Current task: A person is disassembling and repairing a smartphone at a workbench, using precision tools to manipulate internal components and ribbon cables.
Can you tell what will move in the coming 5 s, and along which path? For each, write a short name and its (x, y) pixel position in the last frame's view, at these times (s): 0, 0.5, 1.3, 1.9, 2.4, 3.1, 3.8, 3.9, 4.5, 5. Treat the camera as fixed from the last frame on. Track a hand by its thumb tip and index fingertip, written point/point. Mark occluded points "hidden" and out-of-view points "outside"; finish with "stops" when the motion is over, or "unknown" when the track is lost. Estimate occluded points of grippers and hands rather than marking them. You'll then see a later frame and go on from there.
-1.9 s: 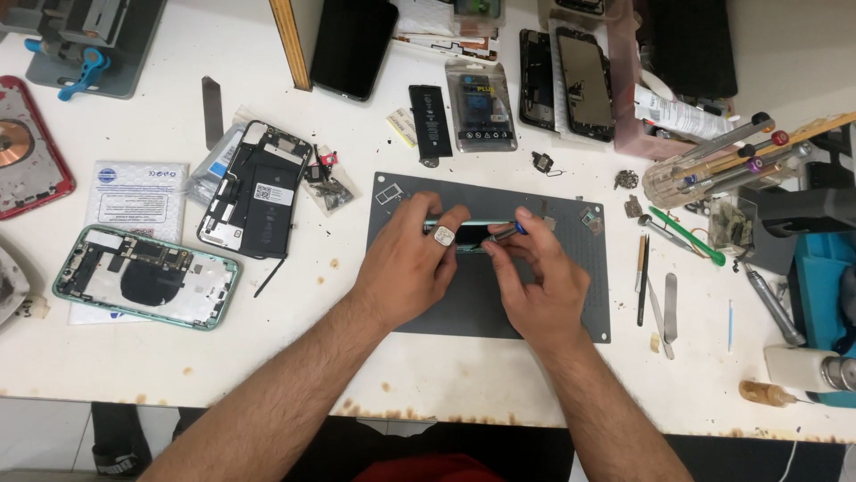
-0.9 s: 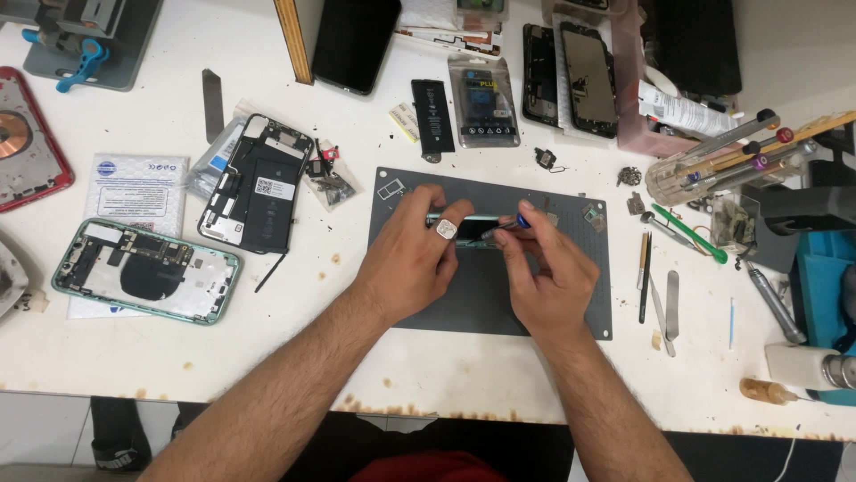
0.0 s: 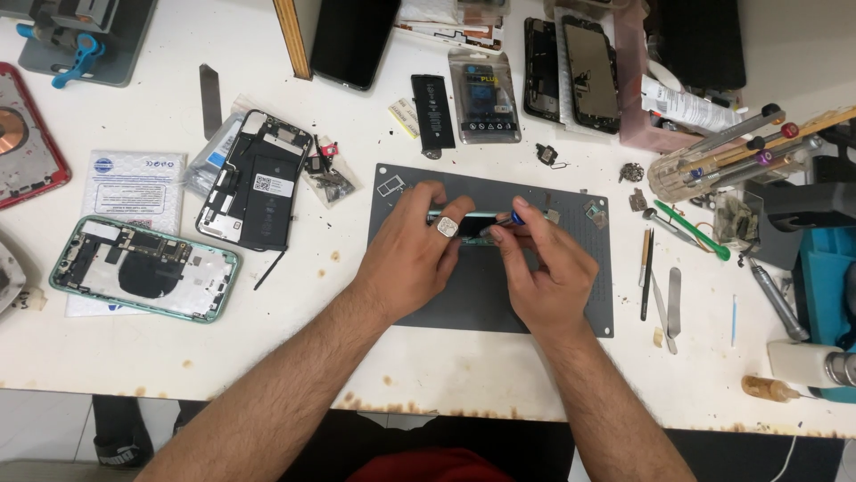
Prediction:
blue-capped precision screwdriver: (503, 225) (500, 225) (499, 222) (498, 219) (498, 220) (502, 220) (612, 236) (615, 251) (588, 253) (622, 253)
right hand: (503, 230)/(520, 197) (501, 230)/(519, 196) (506, 227)/(517, 192) (509, 221)/(520, 187) (495, 228)/(517, 188) (501, 225)/(525, 188) (610, 242)/(663, 202) (623, 253)/(661, 220) (577, 261)/(603, 230) (614, 258)/(628, 240)

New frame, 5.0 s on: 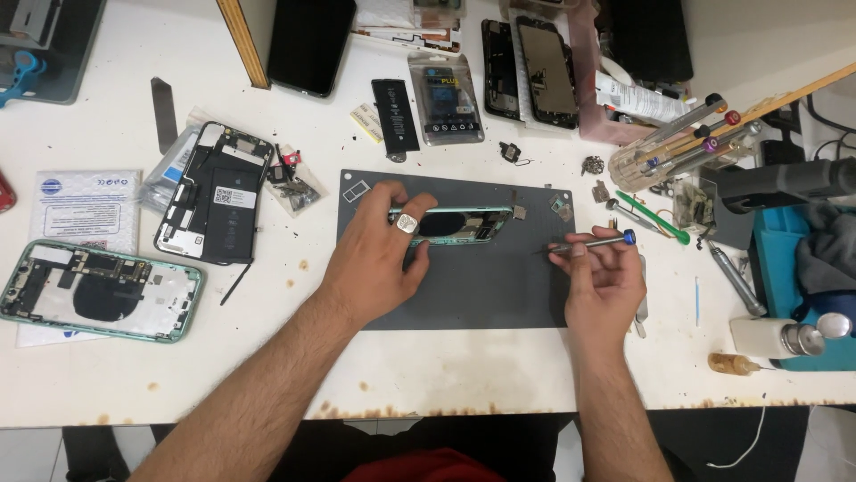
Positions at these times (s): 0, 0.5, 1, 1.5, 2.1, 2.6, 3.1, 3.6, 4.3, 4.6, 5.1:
blue-capped precision screwdriver: (586, 244) (585, 244) (587, 245) (590, 245) (495, 238) (448, 264) (444, 268) (442, 265) (512, 218) (494, 212) (472, 223)
left hand: (417, 243)/(432, 201) (418, 242)/(431, 201) (418, 242)/(432, 201) (418, 240)/(431, 201) (402, 246)/(431, 202) (400, 245)/(432, 201) (401, 245)/(433, 202) (403, 248)/(432, 202) stops
right hand: (579, 249)/(590, 231) (582, 252)/(591, 233) (583, 252)/(593, 234) (586, 252)/(596, 233) (503, 251)/(486, 239) (454, 264)/(443, 246) (448, 265)/(438, 244) (449, 263)/(437, 243) (510, 223)/(502, 199) (478, 235)/(498, 182) (464, 237)/(493, 190)

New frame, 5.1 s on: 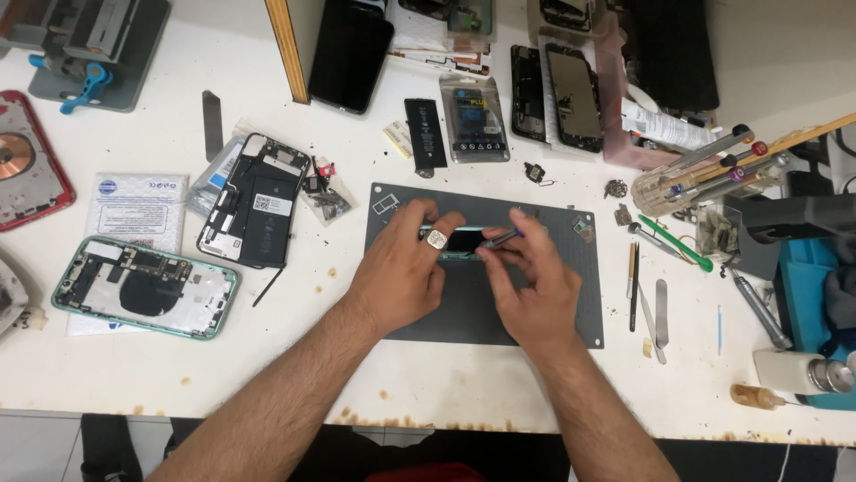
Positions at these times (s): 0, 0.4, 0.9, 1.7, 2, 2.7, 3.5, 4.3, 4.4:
left hand: (431, 260)/(461, 219) (430, 260)/(461, 220) (430, 259)/(461, 221) (431, 259)/(462, 220) (431, 259)/(461, 220) (431, 259)/(461, 218) (423, 258)/(463, 217) (414, 256)/(463, 219) (415, 258)/(463, 221)
right hand: (488, 254)/(518, 210) (484, 251)/(506, 213) (482, 252)/(499, 219) (479, 250)/(491, 218) (476, 250)/(491, 218) (495, 237)/(497, 205) stops

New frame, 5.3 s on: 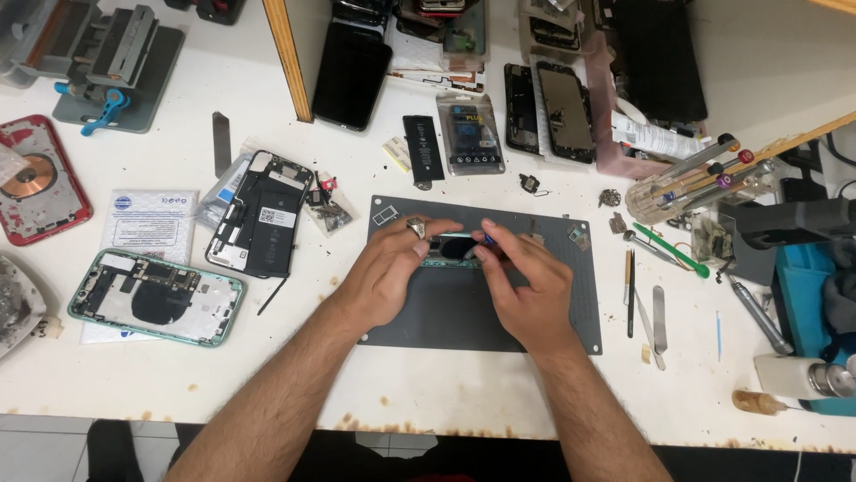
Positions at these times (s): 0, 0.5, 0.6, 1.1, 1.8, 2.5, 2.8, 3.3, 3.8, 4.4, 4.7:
blue-capped precision screwdriver: (479, 246) (516, 273) (518, 274) (505, 276) (586, 266) (597, 270) (597, 270) (601, 272) (597, 271) stops
left hand: (413, 238)/(460, 223) (422, 243)/(460, 225) (422, 241)/(459, 226) (430, 243)/(460, 225) (431, 246)/(459, 225) stops
right hand: (481, 249)/(483, 220) (509, 290)/(532, 245) (514, 291)/(539, 248) (501, 293)/(526, 251) (574, 282)/(621, 243) (583, 281)/(629, 250) stops

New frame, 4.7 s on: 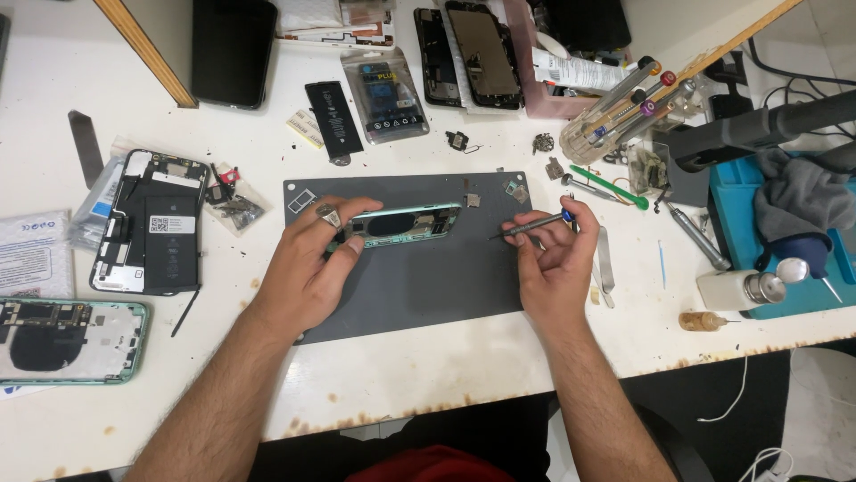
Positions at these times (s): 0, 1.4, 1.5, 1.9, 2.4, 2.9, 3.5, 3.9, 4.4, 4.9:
mint green phone housing: (401, 225) (400, 225) (400, 226) (387, 229) (383, 225) (381, 226) (382, 226) (382, 227) (384, 227) (391, 225)
blue-capped precision screwdriver: (531, 225) (532, 225) (532, 223) (417, 224) (388, 224) (382, 224) (382, 225) (381, 225) (434, 218) (528, 211)
right hand: (522, 240)/(563, 200) (522, 240)/(562, 202) (520, 237)/(566, 199) (418, 241)/(439, 182) (390, 234)/(393, 195) (382, 233)/(382, 196) (383, 231)/(383, 195) (381, 229)/(381, 192) (426, 236)/(454, 180) (522, 221)/(531, 193)

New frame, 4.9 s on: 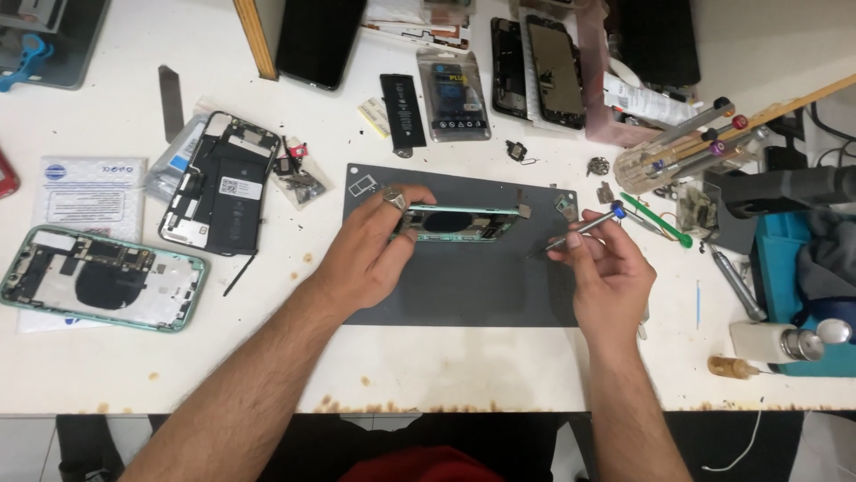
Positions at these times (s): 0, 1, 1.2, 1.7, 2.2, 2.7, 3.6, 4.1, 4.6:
blue-capped precision screwdriver: (582, 230) (590, 230) (591, 231) (590, 232) (592, 234) (508, 229) (454, 223) stops
right hand: (574, 240)/(588, 214) (586, 228)/(599, 220) (588, 227)/(600, 220) (585, 233)/(598, 223) (589, 233)/(603, 222) (497, 241)/(517, 205) (450, 232)/(469, 197) stops

